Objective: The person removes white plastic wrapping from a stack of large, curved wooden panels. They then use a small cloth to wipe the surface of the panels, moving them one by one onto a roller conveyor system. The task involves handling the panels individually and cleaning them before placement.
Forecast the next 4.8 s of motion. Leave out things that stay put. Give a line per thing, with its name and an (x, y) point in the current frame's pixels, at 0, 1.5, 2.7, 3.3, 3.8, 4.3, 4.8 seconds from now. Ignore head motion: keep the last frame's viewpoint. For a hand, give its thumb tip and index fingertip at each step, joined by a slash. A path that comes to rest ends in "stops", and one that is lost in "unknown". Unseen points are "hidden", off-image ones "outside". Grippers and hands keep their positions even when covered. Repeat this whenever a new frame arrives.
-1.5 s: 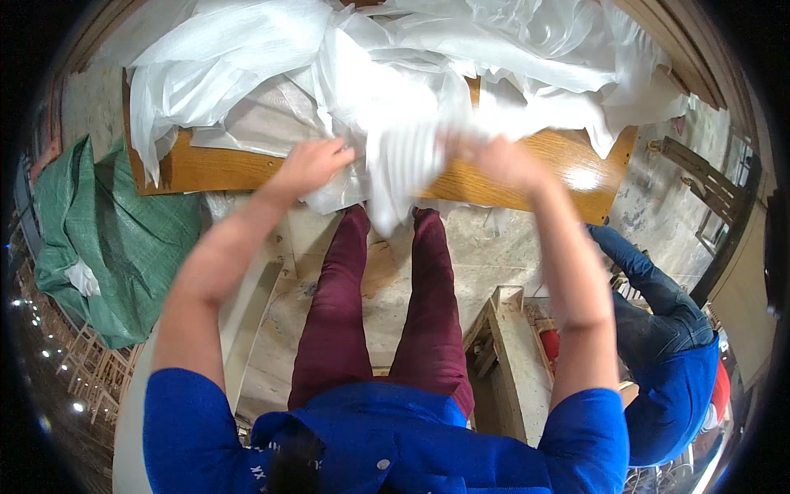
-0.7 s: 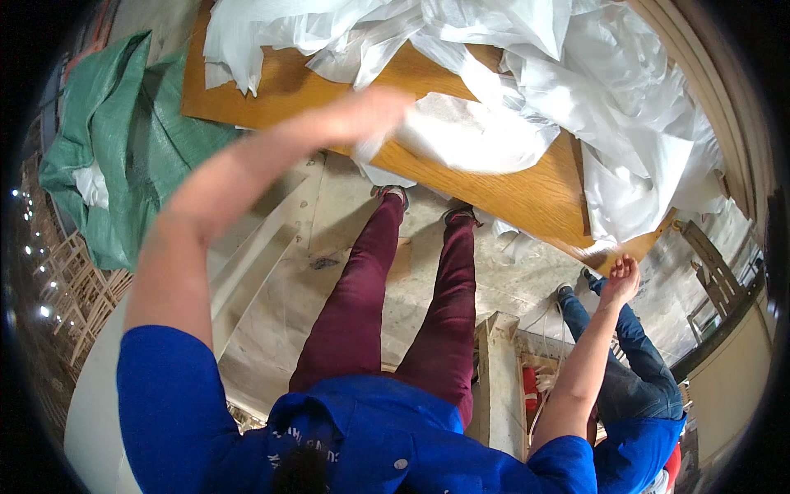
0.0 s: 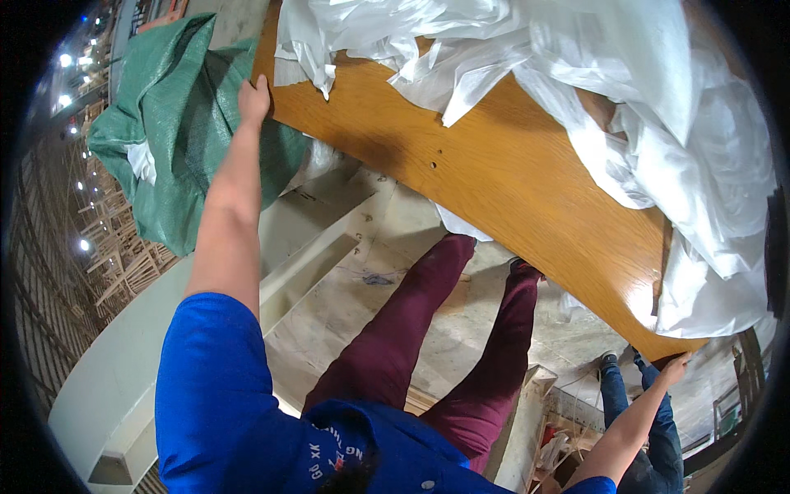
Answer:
glossy brown wooden panel: (475, 167) outside outside (510, 343) (507, 395) outside hidden
heap of white plastic wrapping: (537, 62) (537, 62) (556, 96) (574, 100) (653, 168) stops
left hand: (265, 71)/(248, 75) (272, 127)/(288, 105) (258, 214)/(252, 157) (312, 146)/(310, 135) (112, 187)/(102, 177) (241, 288)/(263, 263) (140, 395)/(150, 367)
right hand: (693, 345)/(685, 356) (636, 442)/(645, 426) (656, 460)/(660, 442) (656, 468)/(661, 450) (656, 470)/(660, 452) (626, 488)/(636, 472) unknown

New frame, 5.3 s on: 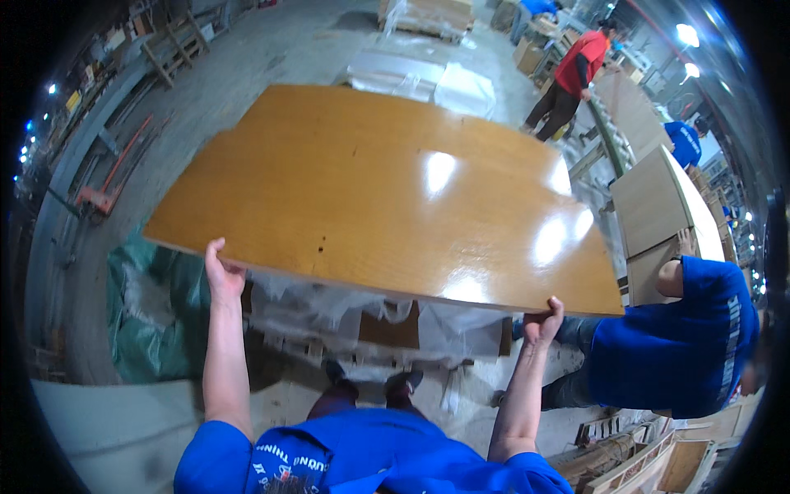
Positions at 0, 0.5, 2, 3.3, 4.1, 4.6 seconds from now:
glossy brown wooden panel: (383, 207) (394, 186) hidden hidden (494, 192) (494, 192)
glossy brown wooden panel: (390, 330) (390, 330) (390, 330) (353, 335) (364, 327) (375, 326)
heap of white plastic wrapping: (364, 309) (364, 309) (378, 265) (378, 254) stops
left hand: (220, 239)/(228, 230) (255, 188)/(259, 190) (319, 210)/(317, 212) (258, 311)/(264, 318) (264, 307)/(272, 309) (267, 315)/(269, 312)
right hand: (553, 298)/(551, 284) (527, 242)/(519, 236) (429, 283)/(428, 285) (506, 349)/(506, 363) (490, 357)/(482, 352) (512, 352)/(510, 346)

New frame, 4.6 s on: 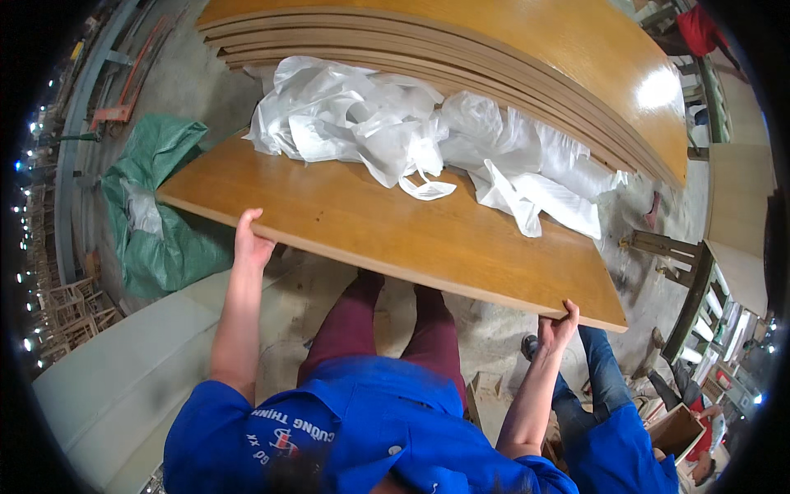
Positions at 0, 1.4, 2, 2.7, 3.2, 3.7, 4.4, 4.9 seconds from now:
glossy brown wooden panel: (401, 228) (375, 275) (467, 52) outside hidden hidden hidden hidden
heap of white plastic wrapping: (420, 130) (420, 130) (420, 130) (420, 130) (417, 176) (423, 141) (372, 148) (384, 140)
left hand: (260, 208)/(266, 202) (153, 273)/(166, 242) (257, 92)/(278, 81) outside/(301, 8) (350, 217)/(337, 190) (393, 93)/(388, 81) (318, 97)/(307, 91) (279, 158)/(290, 160)
right hand: (569, 301)/(568, 290) (645, 403)/(649, 383) (629, 216)/(624, 198) (636, 108)/(618, 113) (493, 246)/(524, 250) (527, 143)/(530, 144) unknown

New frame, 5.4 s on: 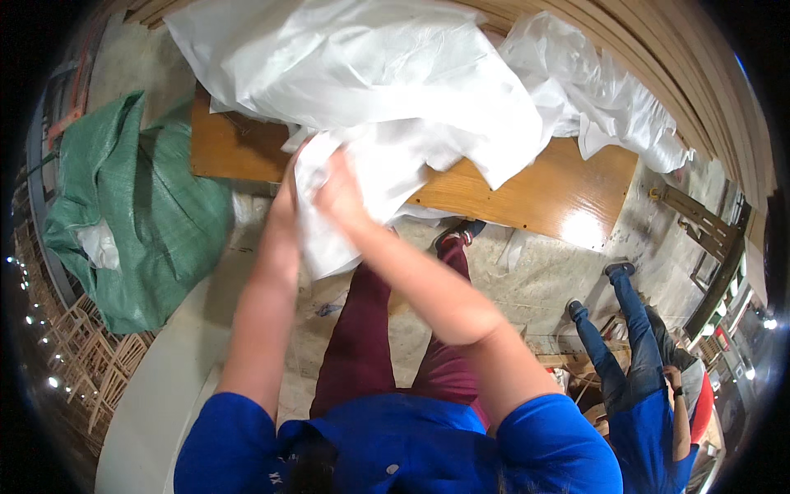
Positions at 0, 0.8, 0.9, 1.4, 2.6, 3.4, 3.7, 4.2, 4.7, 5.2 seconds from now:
bunch of white plastic strips: (346, 191) (246, 360) (254, 367) (314, 366) (92, 277) stops
small white plastic scrap: (386, 214) (386, 214) (386, 214) (386, 214) (386, 214) (386, 214) (414, 235) (465, 272) (383, 269) (95, 242)
white plastic strip: (512, 249) (512, 249) (512, 249) (512, 249) (512, 249) (512, 249) (510, 258) (507, 275) (431, 312) (92, 193)
green woven sack: (130, 216) (130, 216) (130, 216) (130, 216) (119, 243) (139, 229) stops
left hand: (309, 152)/(326, 149) (197, 376)/(205, 370) (217, 397)/(224, 392) (290, 399)/(298, 398) (160, 243)/(160, 230) (371, 251)/(363, 237) (373, 217)/(351, 204) (427, 305)/(433, 271) (391, 287)/(388, 270) (142, 232)/(135, 223)
right hand: (314, 170)/(320, 148) (246, 239)/(243, 231) (202, 257)/(193, 267) (337, 319)/(334, 312) (112, 310)/(125, 296) (503, 266)/(504, 263) (513, 255)/(516, 252) (470, 318)/(467, 307) (414, 285)/(408, 271) (373, 239)/(368, 234)

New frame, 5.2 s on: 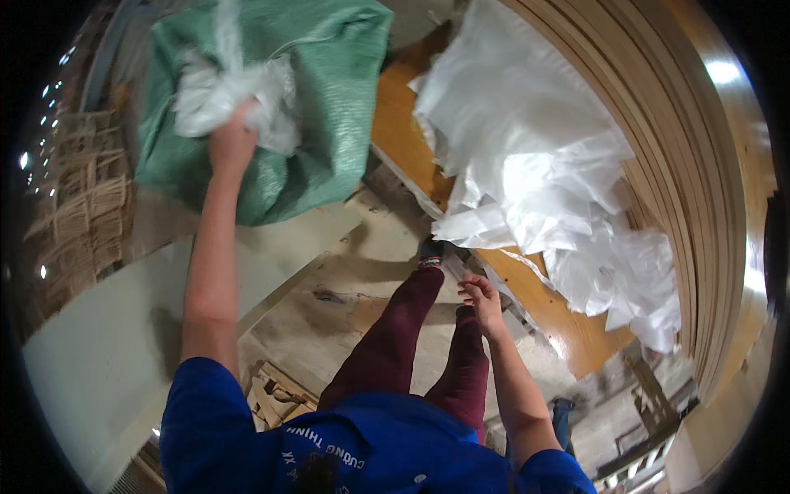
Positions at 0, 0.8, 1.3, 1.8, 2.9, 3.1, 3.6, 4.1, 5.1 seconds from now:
glossy brown wooden panel: (506, 266) (506, 266) (528, 291) (498, 277) (506, 389) (531, 402) (689, 349) (690, 209) (653, 138)
left hand: (252, 129)/(248, 114) (429, 301)/(430, 298) (468, 226)/(461, 229) (427, 208)/(445, 215) (380, 349)/(389, 331) (408, 358)/(417, 335) (590, 413)/(624, 359) (618, 120)/(635, 116) (689, 135)/(702, 53)
right hand: (468, 285)/(463, 278) (583, 354)/(590, 362) (583, 353)/(573, 356) (534, 352)/(524, 337) (558, 461)/(561, 453) (560, 476)/(563, 468) (632, 469)/(641, 461) (673, 400)/(679, 386) (692, 385)/(697, 365)

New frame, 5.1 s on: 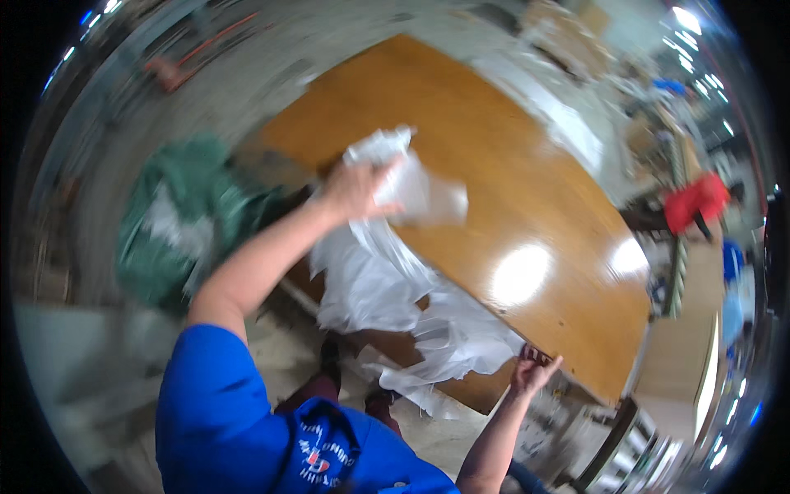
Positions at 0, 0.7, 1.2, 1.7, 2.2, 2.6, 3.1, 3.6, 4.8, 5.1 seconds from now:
glossy brown wooden panel: (475, 216) (469, 198) (486, 186) (616, 319) stops
glossy brown wooden panel: (389, 343) (389, 343) (389, 343) (389, 343) (396, 351) (395, 349) (378, 348) (386, 339) (404, 390) (415, 416)
torn white plastic sheet: (401, 183) (180, 271) stops
left hand: (399, 206)/(399, 158) (249, 192)/(240, 179) (355, 98)/(342, 102) (321, 243)/(322, 248) (329, 312)/(324, 320) (334, 314)/(336, 319) (292, 295)/(294, 297) (318, 272)/(328, 264) (311, 335)/(314, 328) (285, 360)/(286, 348)
right hand: (563, 356)/(556, 341) (569, 340)/(566, 324) (577, 290)/(563, 293) (495, 382)/(493, 385) (492, 390)/(486, 401) (491, 402)/(487, 407) (445, 409)/(434, 403) (486, 395)/(485, 388) (486, 448)/(485, 442) (521, 486)/(520, 478)

